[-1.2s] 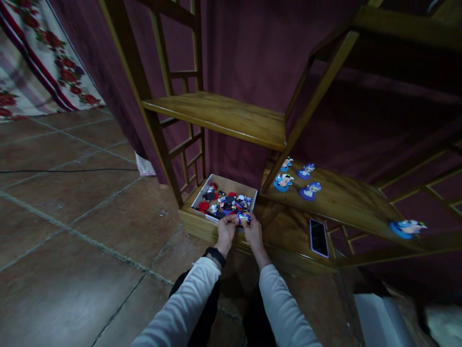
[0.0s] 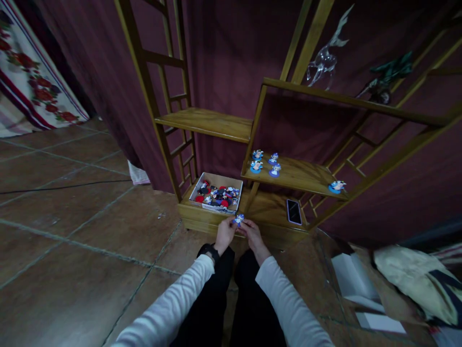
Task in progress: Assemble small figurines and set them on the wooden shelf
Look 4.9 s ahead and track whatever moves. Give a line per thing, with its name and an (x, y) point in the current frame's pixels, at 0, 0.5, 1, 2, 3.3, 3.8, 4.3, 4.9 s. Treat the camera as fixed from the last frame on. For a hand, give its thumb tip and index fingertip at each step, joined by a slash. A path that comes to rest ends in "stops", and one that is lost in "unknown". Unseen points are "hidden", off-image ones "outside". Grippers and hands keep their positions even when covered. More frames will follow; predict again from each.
purple and white duck figurine: (239, 220) (240, 226) (247, 227) (245, 226) (245, 227) (246, 229) (245, 227) (245, 225)
left hand: (238, 224)/(238, 220) (237, 228)/(238, 229) (240, 235)/(242, 232) (242, 228)/(242, 226) (241, 232)/(241, 223) (241, 233)/(242, 226) (243, 231)/(242, 224) (245, 227)/(243, 225)
right hand: (241, 223)/(242, 222) (240, 229)/(241, 228) (246, 231)/(247, 229) stops

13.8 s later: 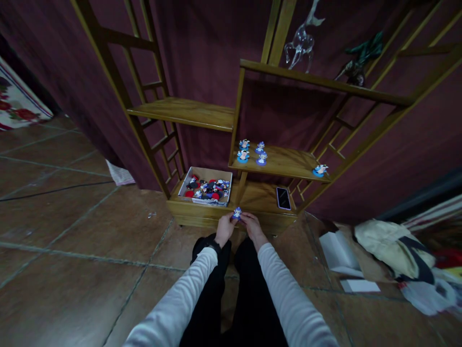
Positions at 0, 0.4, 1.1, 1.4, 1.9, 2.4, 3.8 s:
purple and white duck figurine: (238, 213) (241, 212) (244, 213) (239, 213) (240, 212) (240, 215) (259, 212)
left hand: (239, 220)/(239, 215) (237, 222)/(237, 213) (235, 223)/(240, 212) (240, 220)/(241, 214) (241, 218)/(239, 213) (238, 217)/(235, 210) (261, 215)/(255, 211)
right hand: (241, 215)/(242, 215) (242, 217)/(243, 215) (243, 218)/(245, 215) (244, 217)/(246, 215) (243, 215)/(245, 216) (239, 217)/(239, 216) (261, 214)/(258, 212)

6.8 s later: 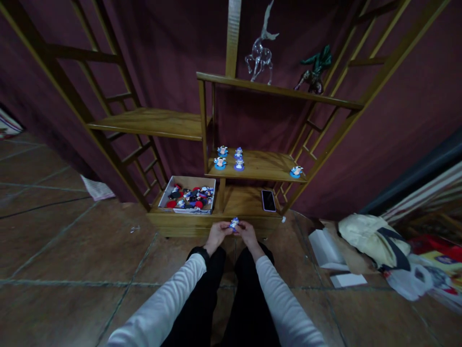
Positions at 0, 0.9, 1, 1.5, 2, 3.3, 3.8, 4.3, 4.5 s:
purple and white duck figurine: (235, 225) (231, 224) (231, 224) (234, 225) (237, 224) (269, 179) (288, 155) (277, 160) (278, 163)
left hand: (235, 230)/(232, 226) (234, 229)/(232, 223) (233, 231)/(233, 223) (229, 232)/(232, 223) (232, 235)/(233, 226) (270, 182)/(268, 178) (290, 159)/(288, 157) (274, 163)/(275, 161) (276, 165)/(277, 163)
right hand: (235, 226)/(236, 224) (234, 226)/(235, 223) (234, 226)/(235, 224) (235, 229)/(236, 225) (236, 228)/(239, 227) (260, 220)/(258, 217) (258, 216)/(253, 217) (257, 219)/(253, 219) (253, 220)/(250, 220)

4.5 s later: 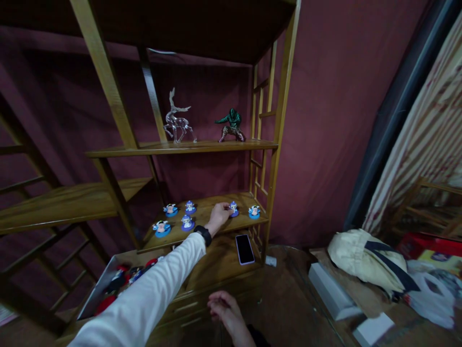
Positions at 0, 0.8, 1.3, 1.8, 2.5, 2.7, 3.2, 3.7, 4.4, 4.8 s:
left hand: (233, 212)/(234, 209) (237, 216)/(236, 212) (238, 216)/(237, 213) (240, 222)/(238, 212) (240, 222)/(238, 210) (240, 222)/(238, 209) (239, 222)/(238, 210) (229, 231)/(229, 216) (186, 314)/(194, 306) (166, 315)/(172, 314)
right hand: (212, 303)/(212, 301) (214, 303)/(215, 300) (211, 305)/(212, 302) (209, 306)/(210, 303) (207, 308)/(208, 305) (207, 309)/(207, 307) (205, 311)/(206, 308) (204, 311)/(207, 309) (195, 322)/(194, 321) (183, 331)/(182, 330)

